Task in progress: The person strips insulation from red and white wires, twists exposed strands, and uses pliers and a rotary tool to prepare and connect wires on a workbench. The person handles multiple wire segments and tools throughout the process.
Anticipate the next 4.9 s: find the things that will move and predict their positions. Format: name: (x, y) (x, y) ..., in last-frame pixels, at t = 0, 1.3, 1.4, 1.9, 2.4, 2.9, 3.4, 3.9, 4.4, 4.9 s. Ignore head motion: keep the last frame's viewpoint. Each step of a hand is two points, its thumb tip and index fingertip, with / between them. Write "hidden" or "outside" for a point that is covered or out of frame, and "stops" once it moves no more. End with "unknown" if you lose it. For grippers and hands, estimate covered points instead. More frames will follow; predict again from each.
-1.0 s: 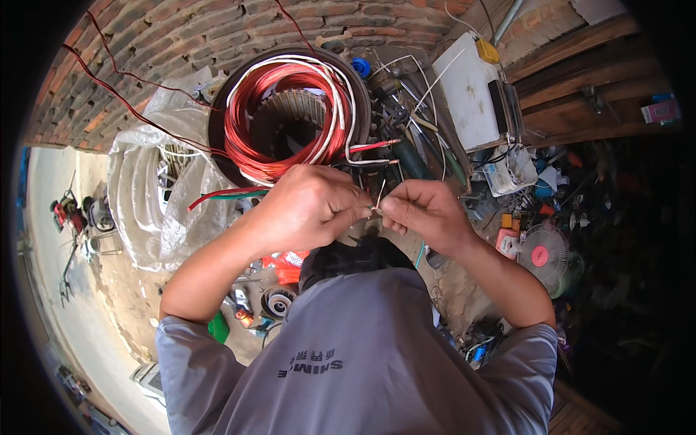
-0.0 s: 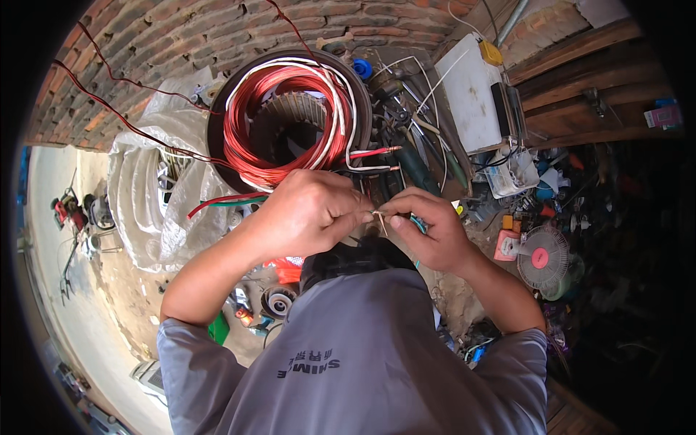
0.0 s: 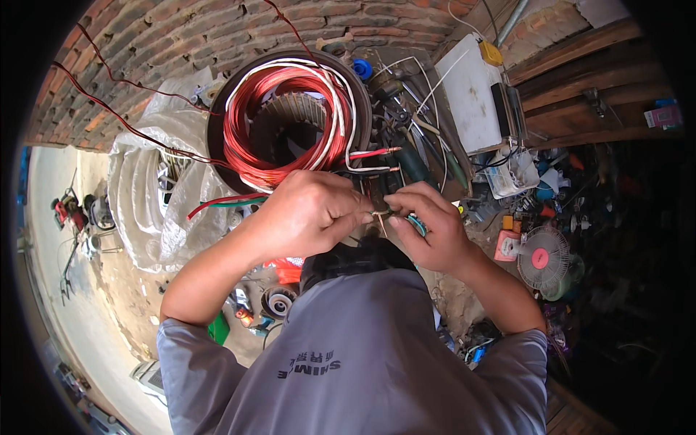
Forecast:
green-handled pliers: hidden hidden hidden hidden hidden hidden hidden (387, 174) (409, 166) (447, 206)
right hand: (389, 222)/(381, 205) (380, 220)/(379, 208) (381, 217)/(376, 223) (383, 227)/(385, 211) (383, 223)/(392, 206) (389, 216)/(382, 203) (398, 205)/(393, 208) (376, 198)/(386, 192) (402, 182)/(408, 182) (472, 232)/(456, 211)

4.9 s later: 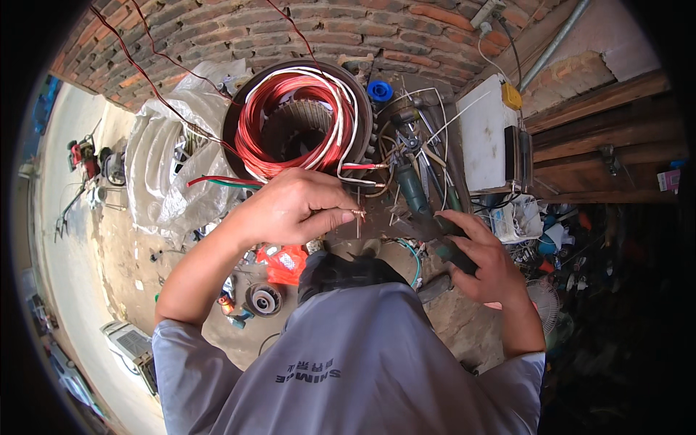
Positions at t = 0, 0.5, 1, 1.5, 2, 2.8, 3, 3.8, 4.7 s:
green-handled pliers: (433, 235) (418, 228) (429, 234) (428, 210) (420, 212) (417, 223) (417, 222) (414, 245) (412, 216)
right hand: (453, 265)/(440, 241) (457, 257)/(432, 237) (472, 275)/(442, 259) (474, 220)/(464, 204) (467, 220)/(458, 205) (467, 248)/(445, 224) (468, 247)/(446, 220) (462, 274)/(444, 280) (454, 235)/(453, 215)

